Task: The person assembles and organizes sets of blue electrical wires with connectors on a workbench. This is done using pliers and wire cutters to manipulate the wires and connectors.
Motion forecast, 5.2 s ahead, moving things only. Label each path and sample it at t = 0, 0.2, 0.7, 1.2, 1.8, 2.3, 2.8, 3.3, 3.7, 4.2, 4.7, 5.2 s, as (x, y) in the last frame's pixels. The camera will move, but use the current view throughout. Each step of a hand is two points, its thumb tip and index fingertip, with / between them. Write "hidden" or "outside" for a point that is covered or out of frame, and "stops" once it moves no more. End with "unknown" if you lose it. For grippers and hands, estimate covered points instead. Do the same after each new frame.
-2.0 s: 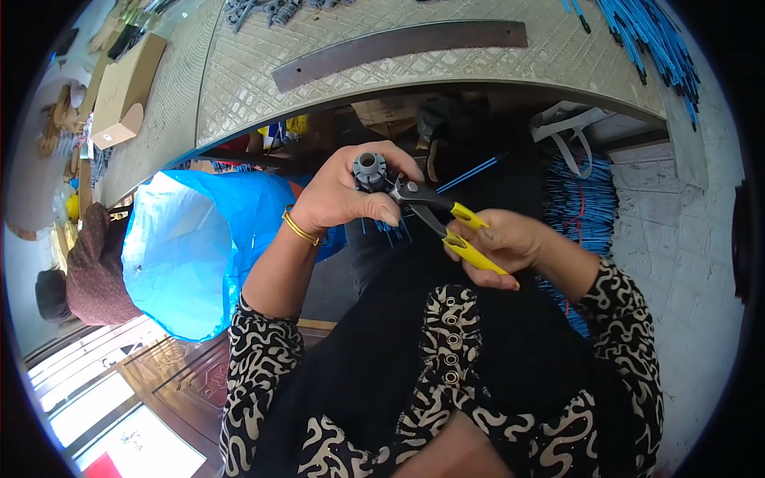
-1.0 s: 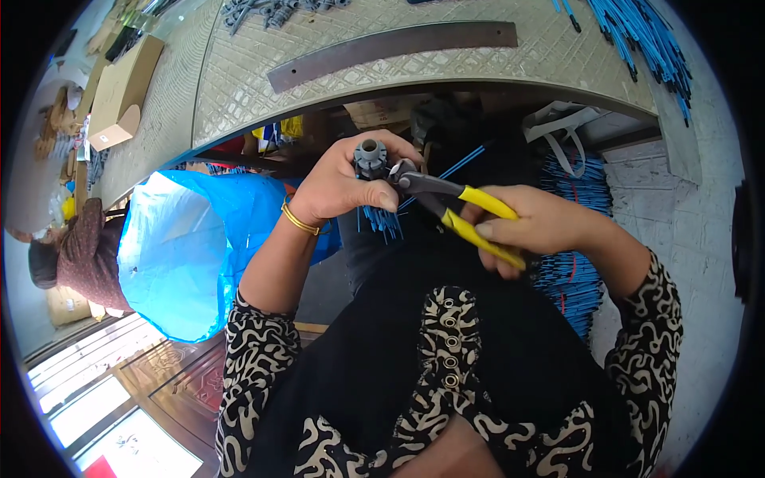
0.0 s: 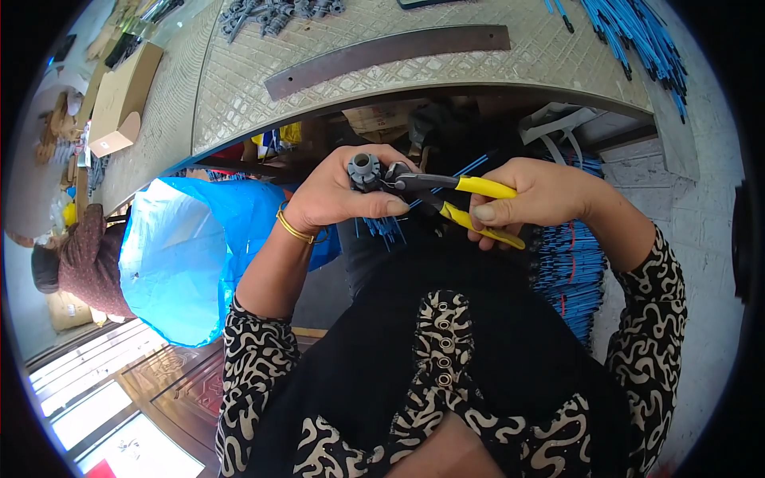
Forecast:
yellow-handled pliers: (452, 197) (449, 196) (430, 202) (416, 161) (414, 163) (569, 50) (567, 58) stops
blue umbrella rib assembly with gray hub: (375, 206) (374, 205) (368, 206) (366, 200) (366, 194) (295, 180) (376, 211) (399, 244) (387, 243) (387, 228) (402, 242) (403, 238)
left hand: (401, 215)/(412, 179) (400, 217)/(412, 177) (393, 206)/(394, 177) (389, 176)/(379, 145) (374, 183)/(381, 135) (174, 125)/(210, 84) (274, 166)/(296, 164) (361, 221)/(371, 223) (362, 239)/(371, 240) (352, 211)/(360, 220) (375, 243)/(380, 247) (378, 245)/(398, 235)
right hand: (473, 213)/(475, 226) (471, 218)/(471, 219) (441, 231)/(445, 234) (442, 192)/(460, 173) (446, 192)/(462, 176) (570, 77)/(570, 42) (359, 226)/(322, 187) (413, 267)/(390, 237) (420, 259)/(364, 196) (388, 235)/(370, 206) (397, 259)/(381, 236) (398, 254)/(383, 230)

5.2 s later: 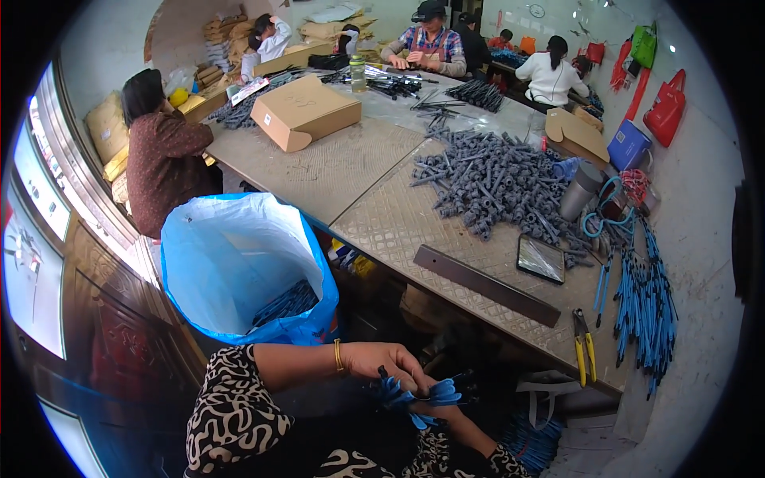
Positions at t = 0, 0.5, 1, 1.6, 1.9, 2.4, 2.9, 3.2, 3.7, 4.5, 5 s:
blue umbrella rib assembly with gray hub: (418, 397) (409, 399) (418, 395) (415, 398) (410, 399) (406, 395) (405, 393) (410, 393) (417, 399) (406, 413) (419, 410)
gray notched plastic hub: hidden hidden hidden (461, 206) (425, 337) (414, 380) (411, 380) (410, 381) (409, 388) (411, 408) hidden
left hand: (410, 390)/(424, 392) (409, 390)/(425, 389) (443, 186)/(439, 183) (459, 216)/(460, 209) (418, 346)/(427, 339) (407, 382)/(417, 376) (401, 384)/(413, 377) (401, 394)/(419, 376) (404, 395)/(419, 378) (393, 410)/(417, 382) (407, 410)/(439, 392)
right hand: (401, 404)/(402, 384) (400, 404)/(399, 394) (412, 403)/(415, 400) (411, 405)/(414, 402) (405, 405)/(411, 399) (399, 401)/(396, 385) (395, 400)/(395, 381) (397, 400)/(396, 383) (421, 392)/(412, 387) (404, 416)/(393, 397) (404, 415)/(396, 403)

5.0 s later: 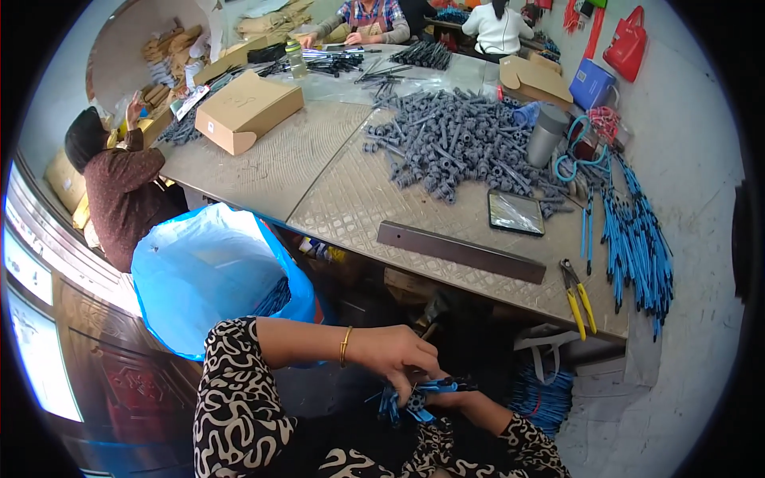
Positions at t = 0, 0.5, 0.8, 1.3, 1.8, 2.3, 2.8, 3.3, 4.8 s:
blue umbrella rib assembly with gray hub: (416, 397) (435, 305) (412, 300) (417, 304) (423, 314) (431, 324) (403, 344) (406, 334) (410, 329)
gray notched plastic hub: hidden hidden hidden (416, 309) (413, 319) (408, 330) (404, 341) (401, 331) (403, 332)
left hand: (401, 401)/(432, 376) (414, 337)/(409, 298) (409, 333)/(395, 301) (413, 324)/(406, 302) (421, 330)/(418, 306) (427, 339)/(429, 313) (403, 354)/(411, 337) (411, 341)/(410, 331) (417, 347)/(416, 338)
right hand: (403, 402)/(394, 391) (429, 317)/(425, 310) (412, 312)/(409, 306) (413, 322)/(413, 309) (409, 337)/(417, 318) (407, 361)/(413, 337) (411, 354)/(409, 349) (407, 343)/(408, 347) (574, 309)/(573, 306)

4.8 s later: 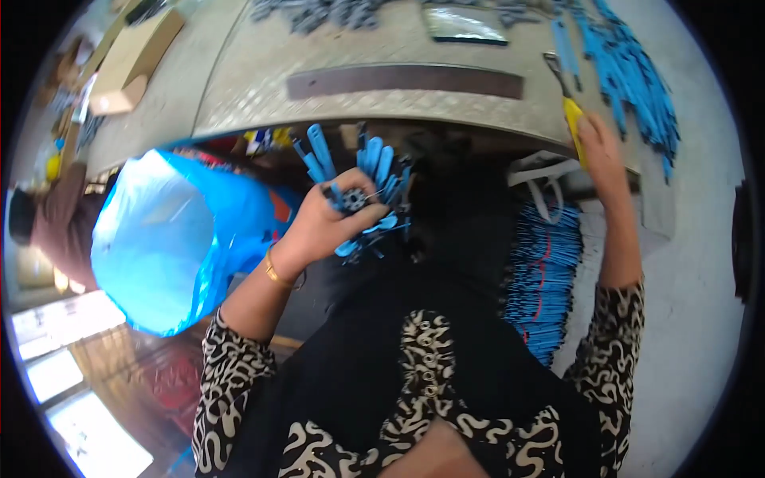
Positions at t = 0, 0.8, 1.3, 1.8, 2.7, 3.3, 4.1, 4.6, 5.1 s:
yellow-handled pliers: (570, 105) (413, 199) (442, 214) (439, 256) (428, 251) (424, 253) (425, 244) (419, 258) (435, 224)
blue umbrella rib assembly with gray hub: (361, 194) (354, 208) (384, 192) (400, 205) (365, 217) (367, 221) (363, 222) (357, 226) (373, 201)
gray notched plastic hub: (354, 200) (345, 212) hidden hidden (360, 215) (364, 219) (360, 220) (353, 228) (365, 208)
left hand: (378, 213)/(373, 203) (379, 245)/(380, 203) (387, 237)/(392, 199) (384, 245)/(394, 215) (383, 250)/(389, 220) (383, 261)/(400, 218) (383, 261)/(400, 218) (377, 271)/(399, 227) (381, 235)/(390, 192)
right hand: (570, 131)/(567, 129) (462, 206)/(436, 183) (460, 246)/(458, 238) (456, 268)/(435, 255) (470, 272)/(433, 232) (456, 252)/(448, 277) (447, 249)/(445, 265) (437, 267)/(445, 283) (465, 251)/(471, 228)

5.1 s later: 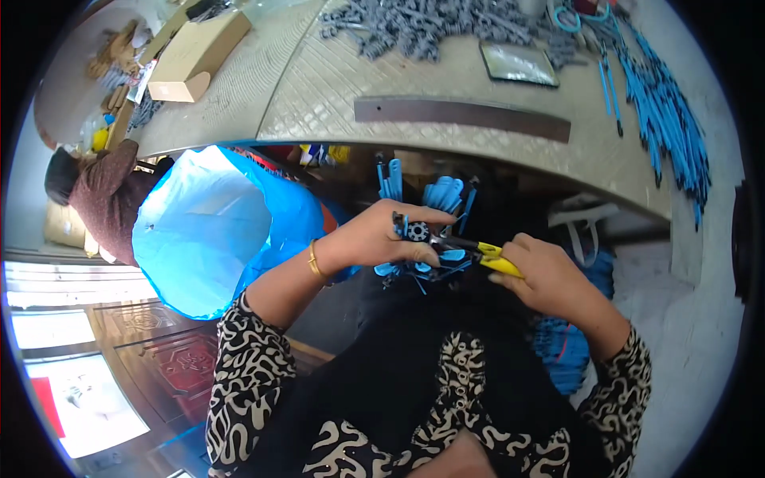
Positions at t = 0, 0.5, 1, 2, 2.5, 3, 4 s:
yellow-handled pliers: (478, 252) (615, 145) (618, 151) stops
blue umbrella rib assembly with gray hub: (421, 225) (226, 81) (268, 87) stops
blue folding umbrella ribs: (610, 90) (610, 90) (612, 82) (559, 94) (554, 104) (495, 203) (502, 105)
left hand: (430, 257)/(441, 218) (229, 32)/(229, 39) (263, 14)/(257, 4) outside (458, 26)/(495, 39) (440, 146)/(498, 130) (536, 68)/(513, 60)
right hand: (501, 280)/(510, 260) (617, 170)/(626, 165) (618, 108)/(619, 118) (603, 203)/(612, 178) (592, 211)/(589, 179) (637, 118)/(643, 120) (584, 146)/(584, 154)

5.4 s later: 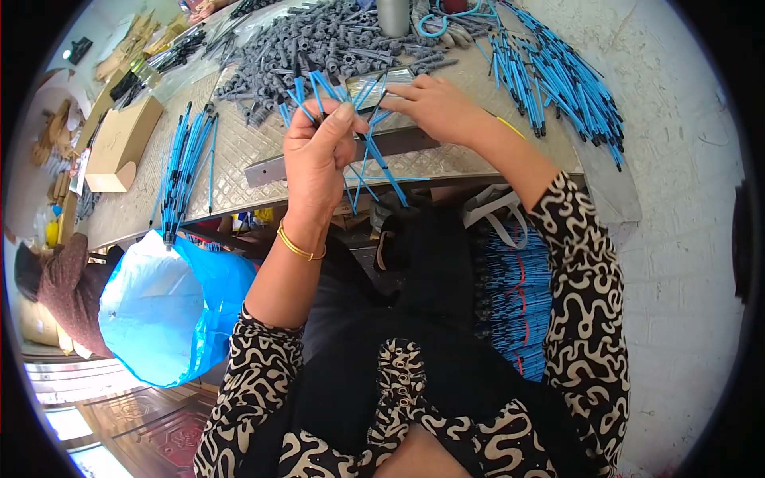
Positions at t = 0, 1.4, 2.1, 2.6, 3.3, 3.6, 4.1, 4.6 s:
blue folding umbrella ribs: (353, 143) (272, 208) (301, 217) (324, 189) (289, 247) (314, 187) (309, 186) (279, 180)
blue folding umbrella rib: (380, 108) (296, 152) (354, 171) (348, 171) hidden hidden hidden hidden
blue folding umbrella rib: hidden hidden hidden hidden (539, 81) (476, 85) (353, 167) (343, 171)
left hand: (340, 110)/(337, 114) (240, 166)/(260, 155) (259, 179)/(267, 165) (270, 154)/(272, 144) (288, 261)/(310, 243) (317, 168)/(329, 144) (324, 155)/(318, 150) (301, 162)/(283, 158)
right hand: (410, 115)/(385, 100) (378, 204)/(387, 194) (391, 249)/(403, 240) (407, 242)/(412, 230) (543, 103)/(545, 113) (509, 142)/(501, 144) (419, 238)/(412, 225) (415, 246)/(410, 227)

